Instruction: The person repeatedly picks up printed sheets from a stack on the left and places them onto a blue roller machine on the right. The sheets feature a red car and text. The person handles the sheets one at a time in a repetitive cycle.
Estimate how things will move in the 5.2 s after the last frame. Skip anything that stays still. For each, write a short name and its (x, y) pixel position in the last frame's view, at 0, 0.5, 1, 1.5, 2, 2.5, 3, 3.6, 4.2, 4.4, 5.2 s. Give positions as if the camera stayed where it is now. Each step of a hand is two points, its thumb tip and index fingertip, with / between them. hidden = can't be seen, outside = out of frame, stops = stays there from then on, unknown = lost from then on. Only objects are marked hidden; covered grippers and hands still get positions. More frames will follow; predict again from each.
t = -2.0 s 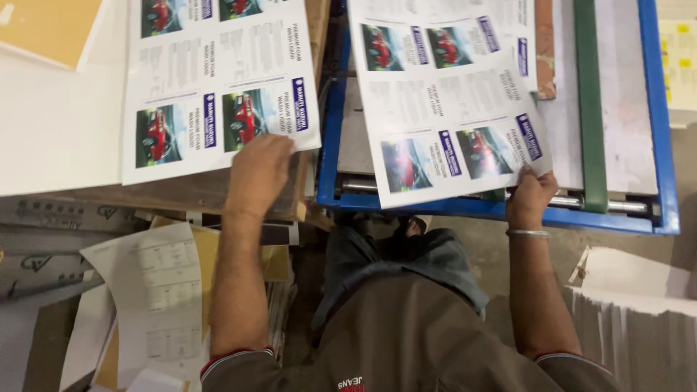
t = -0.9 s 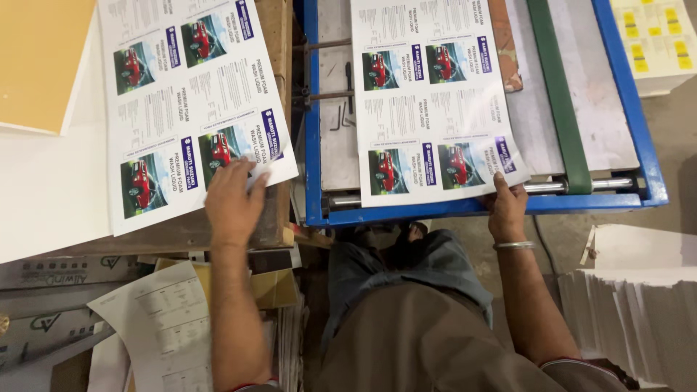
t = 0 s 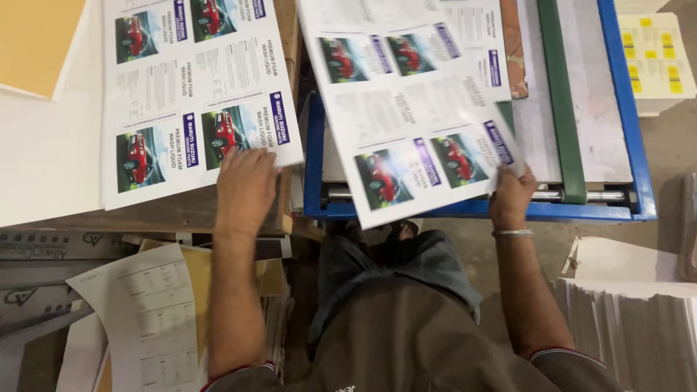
printed sheet with red cars: (408, 103) (449, 126) (442, 108) (433, 73) (433, 73) hidden hidden hidden hidden hidden hidden
printed sheet with red cars: (196, 87) (184, 81) (195, 84) (240, 92) (408, 93) (447, 115) (438, 112) (431, 68) hidden hidden hidden
printed sheet with red cars: hidden hidden hidden (123, 114) (123, 114) (184, 78) (193, 76) (221, 85) (428, 87) (459, 91) (440, 103)
printed sheet with red cars: hidden hidden hidden hidden hidden hidden hidden (114, 105) (114, 105) (190, 86) (195, 75)
left hand: (283, 167)/(275, 155) (234, 143)/(226, 143) (272, 153)/(261, 150) (308, 149)/(311, 135) (280, 156)/(272, 142) (230, 133)/(223, 139) (270, 150)/(255, 145) (285, 141)/(285, 139) (268, 151)/(265, 145) (259, 142)/(252, 143) (270, 144)/(256, 141)
right hand: (502, 166)/(503, 156) (519, 230)/(522, 220) (509, 197)/(512, 189) (436, 184)/(430, 168) (482, 156)/(484, 145) (512, 218)/(519, 206) (498, 210)/(498, 202) (430, 179)/(422, 168) (504, 155)/(508, 143) (522, 166)/(526, 155) (497, 189)/(499, 185)

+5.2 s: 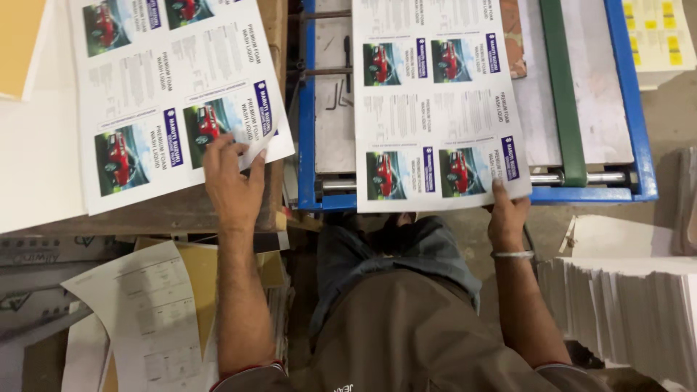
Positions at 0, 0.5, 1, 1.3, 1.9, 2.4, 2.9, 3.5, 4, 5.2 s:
printed sheet with red cars: (436, 96) (419, 62) (419, 62) hidden hidden hidden hidden hidden hidden hidden
printed sheet with red cars: (176, 93) (221, 120) (389, 94) (421, 97) (433, 99) (411, 72) (411, 72) hidden hidden hidden
printed sheet with red cars: hidden (168, 118) (168, 118) (168, 118) (171, 94) (156, 104) (305, 103) (452, 88) (435, 102) (485, 36)
printed sheet with red cars: hidden hidden hidden hidden hidden hidden (115, 135) (115, 135) (173, 86) (390, 96)
left hand: (262, 155)/(248, 153) (311, 162)/(317, 154) (294, 167)/(299, 122) (281, 154)/(279, 121) (244, 142)/(233, 149) (221, 143)/(206, 153) (421, 205)/(423, 196) (258, 163)/(250, 142) (255, 168)/(247, 154) (286, 169)/(269, 150)
right hand: (499, 181)/(500, 176) (425, 180)/(413, 162) (498, 152)/(504, 137) (524, 168)/(530, 154) (514, 199)/(516, 187) (501, 157)/(493, 156) (417, 145)/(411, 142) (529, 165)/(534, 154) (511, 195)/(512, 182) (490, 150)/(491, 138)

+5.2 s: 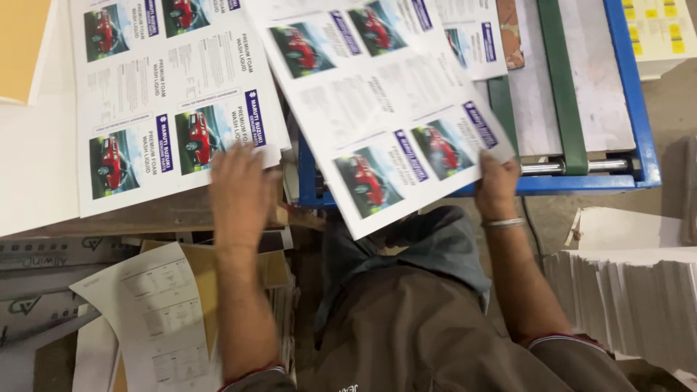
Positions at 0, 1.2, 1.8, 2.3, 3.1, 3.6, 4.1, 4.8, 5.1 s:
printed sheet with red cars: (381, 98) (424, 102) (434, 114) (434, 114) hidden hidden hidden hidden hidden
printed sheet with red cars: (169, 93) (167, 122) (171, 114) (213, 127) (421, 70) (414, 47) (402, 26) hidden hidden
printed sheet with red cars: hidden hidden hidden (82, 159) (155, 71) (159, 66) (228, 86) (429, 78) (424, 93)
printed sheet with red cars: hidden hidden hidden hidden hidden hidden (94, 111) (158, 79) (162, 77)
left hand: (278, 172)/(261, 153) (253, 148)/(227, 145) (242, 160)/(224, 153) (294, 154)/(294, 128) (213, 135)/(202, 135) (234, 146)/(225, 139) (306, 132)/(309, 118) (231, 132)/(218, 136) (223, 136)/(216, 136)
right hand: (482, 151)/(483, 138) (484, 175)/(479, 173) outside (359, 198)/(339, 172) (482, 145)/(486, 132) (466, 100)/(470, 93) (373, 130)/(362, 112) (503, 141)/(506, 130) (499, 162)/(502, 150)

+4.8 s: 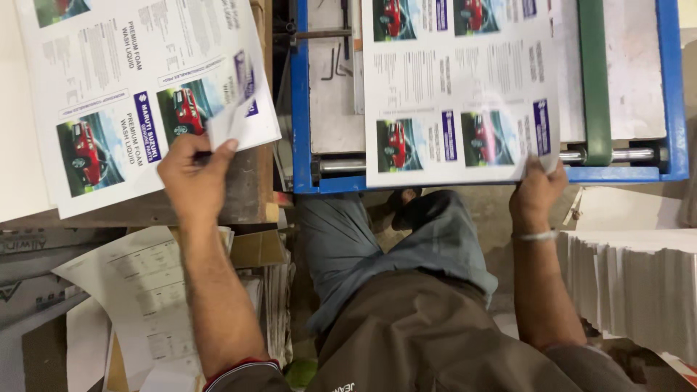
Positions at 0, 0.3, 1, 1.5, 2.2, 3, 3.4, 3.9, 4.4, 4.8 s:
printed sheet with red cars: (457, 78) (451, 96) (438, 42) (438, 42) hidden hidden hidden hidden hidden hidden
printed sheet with red cars: (142, 87) (146, 83) (101, 86) (345, 89) (460, 93) (429, 49) (429, 49) hidden hidden hidden
printed sheet with red cars: hidden hidden (204, 99) (204, 99) (143, 73) (141, 92) (335, 83) (465, 68) (447, 102) (446, 62)
printed sheet with red cars: hidden hidden hidden hidden hidden hidden (119, 95) (151, 86) (155, 76) (127, 70)
left hand: (230, 141)/(216, 147) (221, 145)/(213, 145) (146, 108)/(142, 108) (315, 176)/(295, 147) (211, 137)/(204, 139) (229, 147)/(226, 138) (361, 195)/(353, 161) (238, 136)/(227, 140) (251, 138)/(238, 135) (180, 123)/(177, 116)
right hand: (532, 153)/(536, 141) (526, 177)/(530, 164) (472, 152)/(461, 142) (465, 123)/(462, 111) (529, 207)/(529, 197) (468, 161)/(458, 152) (433, 135)/(433, 122) (537, 144)/(545, 124) (517, 199)/(517, 192) (513, 154)/(506, 147)

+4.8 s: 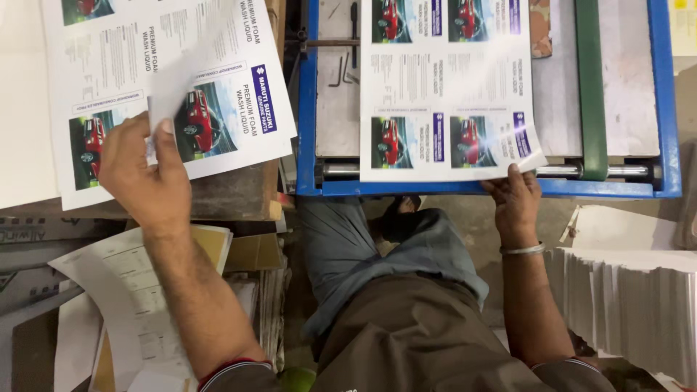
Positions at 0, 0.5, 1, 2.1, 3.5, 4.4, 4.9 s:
printed sheet with red cars: (446, 76) (452, 55) hidden hidden hidden hidden hidden
printed sheet with red cars: (136, 76) (248, 97) (435, 84) (438, 78) hidden hidden hidden
printed sheet with red cars: (234, 109) (234, 109) (234, 109) (155, 94) (448, 111) (424, 66) (424, 66)
printed sheet with red cars: hidden hidden hidden hidden (151, 92) (91, 71) (375, 74)
left hand: (186, 128)/(183, 122) (338, 164)/(340, 151) (250, 162)/(243, 148) (240, 153)/(235, 142) (224, 136)/(217, 137) (136, 103)/(141, 116) (448, 284)/(460, 253)
right hand: (511, 168)/(504, 161) (408, 173)/(397, 147) (524, 138)/(531, 124) (506, 156)/(502, 151) (526, 202)/(535, 187) (464, 171)/(454, 161) (449, 136)/(451, 120)

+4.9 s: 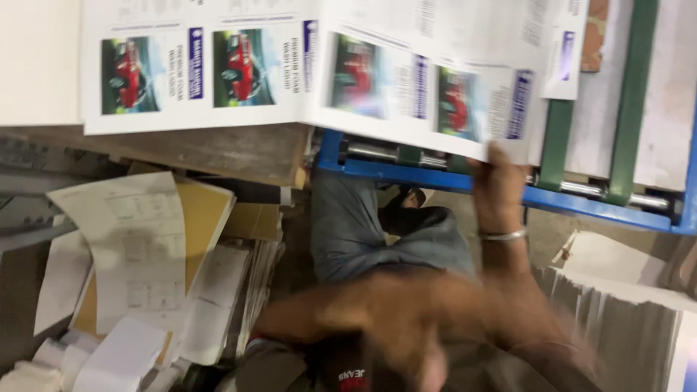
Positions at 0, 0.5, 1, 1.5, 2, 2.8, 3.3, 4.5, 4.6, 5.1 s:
printed sheet with red cars: (430, 68) (501, 90) (499, 115) (497, 72) (533, 50) hidden hidden hidden hidden hidden
printed sheet with red cars: (198, 60) (198, 60) (198, 60) (241, 28) (364, 78) (522, 112) (505, 94) hidden hidden hidden
printed sheet with red cars: hidden hidden hidden hidden (165, 48) (222, 20) (199, 3) (509, 76) (530, 77) (495, 118)
printed sheet with red cars: hidden hidden hidden hidden hidden hidden (304, 59) (224, 25) (227, 22) (235, 13)
left hand: (484, 291)/(501, 262) (454, 302)/(456, 279) (303, 122)/(296, 100) (264, 114)/(262, 101) (417, 181)/(418, 152) (283, 93)/(279, 94) (251, 67)/(247, 59) (294, 104)/(292, 99) (289, 91)/(283, 91) (302, 90)/(291, 85)
right hand: (494, 144)/(498, 129) (550, 181)/(559, 166) (545, 221)/(544, 211) (550, 162)/(542, 154) (449, 151)/(449, 128) (546, 222)/(556, 210) (538, 195)/(540, 186) (574, 156)/(587, 141) (580, 170)/(596, 152) (539, 227)/(544, 217)

